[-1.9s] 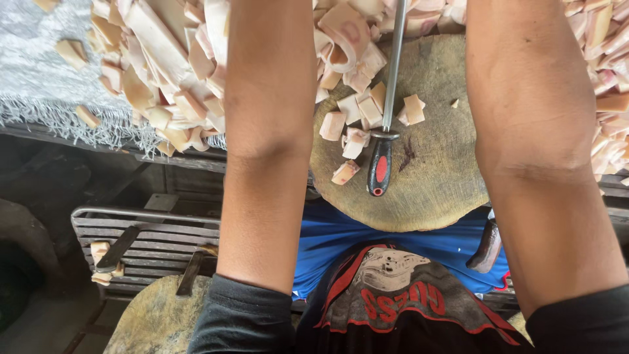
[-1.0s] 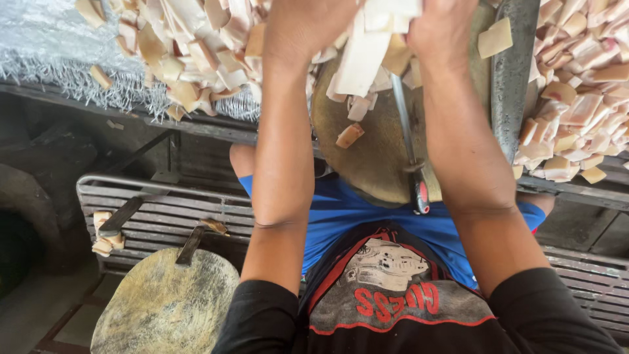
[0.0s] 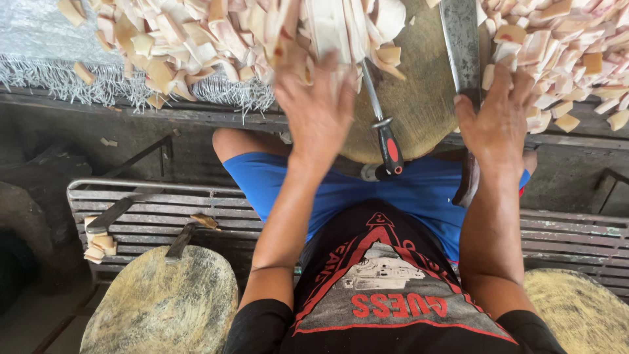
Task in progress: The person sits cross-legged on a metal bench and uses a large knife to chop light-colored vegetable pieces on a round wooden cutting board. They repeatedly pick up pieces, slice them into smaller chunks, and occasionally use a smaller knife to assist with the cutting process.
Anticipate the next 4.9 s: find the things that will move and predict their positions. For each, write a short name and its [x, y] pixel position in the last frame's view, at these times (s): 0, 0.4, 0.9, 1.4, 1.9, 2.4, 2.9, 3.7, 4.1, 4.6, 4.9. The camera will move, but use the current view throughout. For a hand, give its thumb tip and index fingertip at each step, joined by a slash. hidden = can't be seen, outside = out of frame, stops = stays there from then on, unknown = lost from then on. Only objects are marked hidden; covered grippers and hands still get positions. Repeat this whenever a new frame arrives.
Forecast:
honing steel with black and red handle: [374, 96] [363, 92] [365, 78] [364, 67] [342, 95] [383, 157] [420, 114] [402, 132] [493, 135] [438, 108] [338, 56]
large knife with wooden handle: [465, 64] [454, 78] [488, 85] [468, 88] [497, 96] [520, 98] [431, 99] [469, 99] [595, 108] [507, 71] [408, 62]
left hand: [352, 80]/[330, 51] [394, 143]/[367, 135] [402, 131]/[369, 120] [410, 127]/[378, 116] [366, 154]/[364, 151] [362, 250]/[365, 245] [384, 197]/[369, 191] [369, 216]/[365, 211] [436, 207]/[432, 193] [408, 180]/[391, 177] [333, 127]/[323, 132]
right hand: [463, 100]/[502, 67] [454, 155]/[456, 146] [485, 160]/[496, 153] [465, 170]/[468, 169] [462, 182]/[464, 179] [467, 193]/[469, 189] [451, 209]/[453, 212] [530, 173]/[534, 171] [512, 179]/[512, 182] [475, 175]/[480, 171] [415, 155]/[414, 151]

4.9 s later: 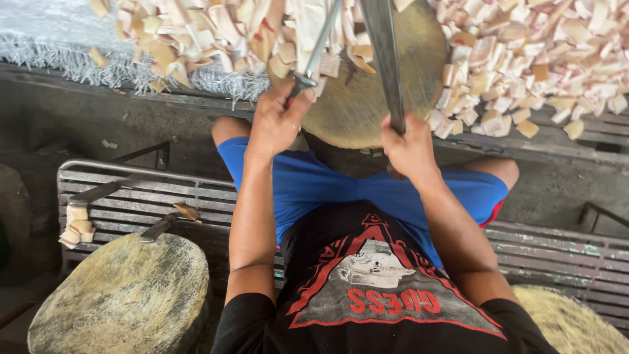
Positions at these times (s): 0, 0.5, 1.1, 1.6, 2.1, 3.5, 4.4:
honing steel with black and red handle: [320, 44] [249, 5] stops
large knife with wooden handle: [386, 59] [350, 17] [391, 22] [427, 71] [468, 89] [454, 118] [439, 120]
long pale strip: hidden hidden hidden [345, 7] [426, 103] [415, 117] [405, 118]
left hand: [307, 90]/[300, 98] [294, 15]/outside [281, 26]/[259, 7] [341, 37]/[335, 15] [395, 121]/[413, 105] [374, 143]/[388, 133] [379, 143]/[390, 133]
right hand: [387, 131]/[386, 128] [351, 68]/[347, 67] [388, 82]/[389, 71] [441, 156]/[455, 128] [469, 171]/[488, 147] [466, 203]/[479, 180] [457, 201]/[468, 177]

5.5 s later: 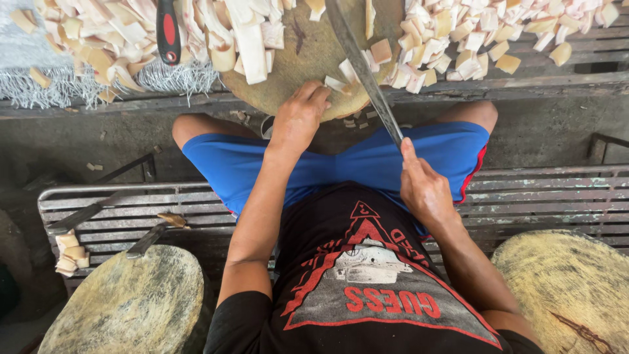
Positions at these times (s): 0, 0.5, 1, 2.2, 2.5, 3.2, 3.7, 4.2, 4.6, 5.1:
large knife with wooden handle: [366, 77] [402, 76] [452, 42] [430, 39] [431, 33] [452, 40] [441, 42] [443, 43] stops
wide curved pale strip: [370, 16] [370, 16] outside [389, 49] [387, 53] [367, 58] [361, 59] [363, 62] [367, 62] [374, 59]
left hand: [327, 103]/[326, 91] [312, 55]/[316, 33] [342, 7]/[343, 10] [378, 66]/[385, 35] [365, 76]/[354, 54] [343, 102]/[327, 68] [335, 107]/[326, 76] [343, 100]/[336, 70] [351, 97]/[342, 68] [360, 92]/[352, 64]
right hand: [405, 166]/[405, 138] [436, 159]/[436, 132] [454, 127]/[470, 96] [440, 125]/[452, 93] [441, 129]/[455, 97] [447, 134]/[464, 106] [442, 136]/[457, 109] [437, 135]/[452, 106] [440, 135]/[456, 107] [435, 138]/[450, 110]

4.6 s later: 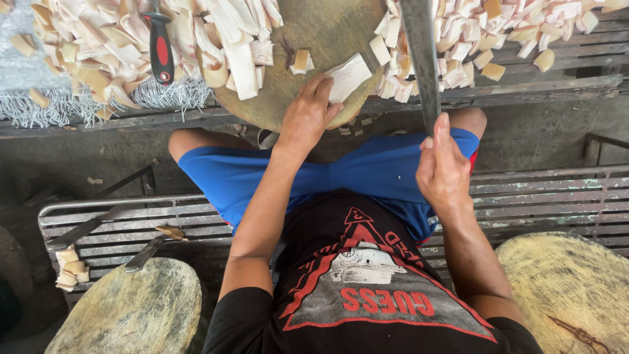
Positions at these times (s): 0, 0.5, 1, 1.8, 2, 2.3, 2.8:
large knife with wooden handle: [423, 54] [423, 58] [401, 65] [417, 43] [437, 38] [426, 48] [415, 52]
flat rectangular pale strip: [243, 70] [243, 70] [243, 70] [243, 66] [239, 60] [255, 53] [352, 77]
left hand: [338, 109]/[328, 81] [348, 104]/[337, 77] [351, 104]/[335, 78] [258, 87]/[231, 61] [241, 83]/[232, 63] [252, 66]/[246, 44] [320, 110]/[331, 92]
right hand: [426, 143]/[439, 117] [422, 146]/[433, 119] [409, 154]/[419, 129] [436, 125]/[441, 95] [445, 117]/[455, 86] [437, 125]/[448, 91] [432, 139]/[442, 108]

